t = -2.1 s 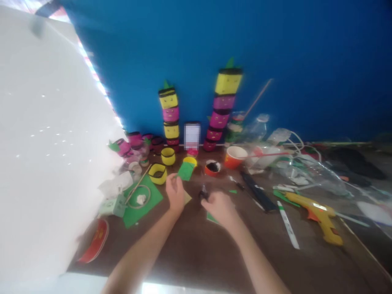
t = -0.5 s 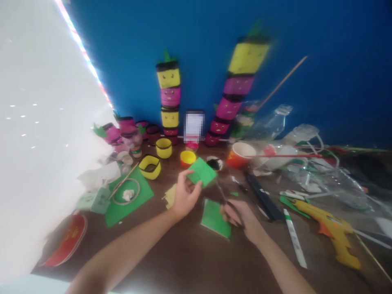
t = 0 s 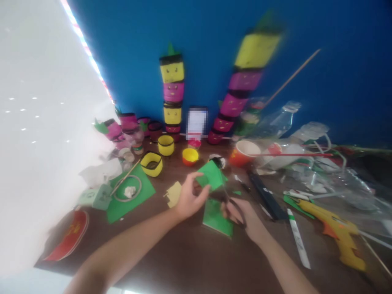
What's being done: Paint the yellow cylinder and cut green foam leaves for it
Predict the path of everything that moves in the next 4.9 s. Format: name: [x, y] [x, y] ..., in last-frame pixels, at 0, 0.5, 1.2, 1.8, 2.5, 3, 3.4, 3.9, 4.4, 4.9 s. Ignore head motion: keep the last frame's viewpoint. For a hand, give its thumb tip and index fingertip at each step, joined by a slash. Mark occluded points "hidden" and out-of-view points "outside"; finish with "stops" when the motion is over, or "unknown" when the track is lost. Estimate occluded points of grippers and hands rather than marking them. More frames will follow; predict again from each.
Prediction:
small green foam piece: [211, 176] [211, 175] [210, 175] [209, 175] [209, 175] [208, 175] [205, 177] [208, 182] [210, 185] [211, 185]
right hand: [225, 201]/[223, 212] [224, 200]/[225, 213] [223, 200]/[227, 216] [222, 200]/[228, 216] [221, 201]/[228, 215] [220, 202]/[228, 215] [225, 203]/[230, 215] [225, 205]/[230, 220] [225, 203]/[227, 217] [225, 202]/[226, 216]

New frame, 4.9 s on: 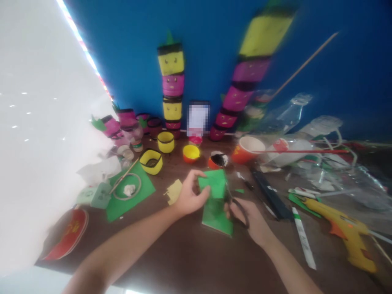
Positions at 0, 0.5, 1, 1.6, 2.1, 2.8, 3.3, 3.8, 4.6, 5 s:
small green foam piece: [213, 183] [213, 183] [212, 182] [210, 179] [209, 173] stops
left hand: [210, 187]/[204, 179] [211, 187]/[204, 178] [209, 185]/[204, 177] [205, 181]/[200, 174] [200, 174]/[194, 169] [199, 173]/[194, 168] [203, 175]/[198, 163] [201, 173]/[195, 169] [201, 175]/[201, 165] [200, 175]/[202, 164]
right hand: [227, 202]/[228, 215] [227, 201]/[228, 215] [227, 202]/[229, 215] [226, 203]/[231, 216] [223, 206]/[233, 219] [223, 209]/[233, 222] [223, 208]/[234, 221] [222, 212]/[235, 223] stops

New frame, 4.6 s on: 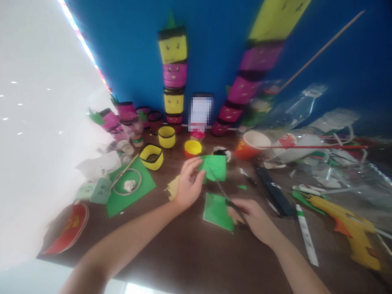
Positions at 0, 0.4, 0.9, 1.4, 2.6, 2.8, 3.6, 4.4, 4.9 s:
small green foam piece: [214, 167] [214, 168] [214, 168] [214, 169] [216, 171] [216, 171] [217, 172] [217, 179] [215, 179]
left hand: [203, 171]/[204, 160] [203, 171]/[204, 160] [202, 170]/[205, 160] [202, 170]/[206, 160] [208, 171]/[197, 160] [213, 176]/[202, 163] [216, 181]/[209, 177] [219, 187]/[218, 186] [217, 183]/[215, 187]

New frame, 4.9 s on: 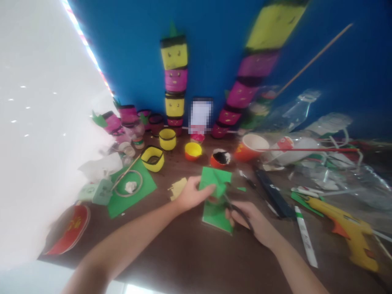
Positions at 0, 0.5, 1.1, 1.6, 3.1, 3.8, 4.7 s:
left hand: [217, 184]/[215, 189] [217, 185]/[216, 189] [217, 186]/[215, 192] [217, 185]/[214, 190] [211, 177]/[210, 187] [208, 176]/[207, 184] [207, 179]/[209, 186]

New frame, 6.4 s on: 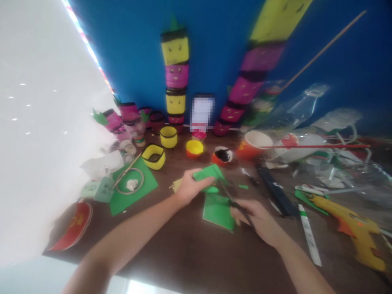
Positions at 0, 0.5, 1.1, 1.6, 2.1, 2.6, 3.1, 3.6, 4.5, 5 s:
small green foam piece: [209, 176] [209, 170] [212, 168] [212, 168] [212, 169] [211, 169] [215, 172] [216, 173] [214, 172] [224, 186]
left hand: [215, 178]/[211, 178] [210, 171]/[206, 168] [208, 167]/[205, 163] [205, 165]/[208, 165] [205, 164]/[207, 164] [204, 164]/[207, 164] [208, 167]/[209, 164] [209, 168]/[210, 165] [207, 166]/[206, 168] [217, 179]/[213, 183]

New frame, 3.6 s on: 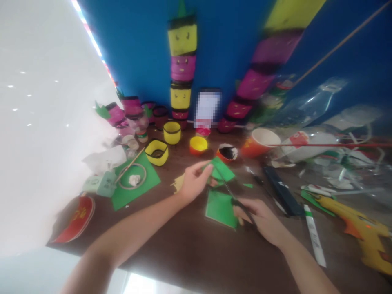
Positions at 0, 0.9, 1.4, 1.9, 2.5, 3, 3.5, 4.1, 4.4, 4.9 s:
small green foam piece: [221, 171] [219, 170] [229, 184] [231, 184] [230, 183] [227, 186] [225, 185] [229, 182] stops
black-handled scissors: [234, 201] [234, 202] [238, 204] stops
left hand: [214, 165]/[215, 162] [212, 163]/[211, 165] [222, 176]/[217, 180] [223, 181]/[217, 186] [226, 185]/[221, 193] [223, 180]/[216, 192] [223, 180]/[217, 191] [226, 183]/[219, 194] stops
right hand: [229, 207]/[240, 220] [228, 207]/[239, 219] [238, 208]/[240, 220] [237, 207]/[238, 219] [236, 207]/[235, 217] [234, 209]/[238, 221] [234, 207]/[237, 219] stops

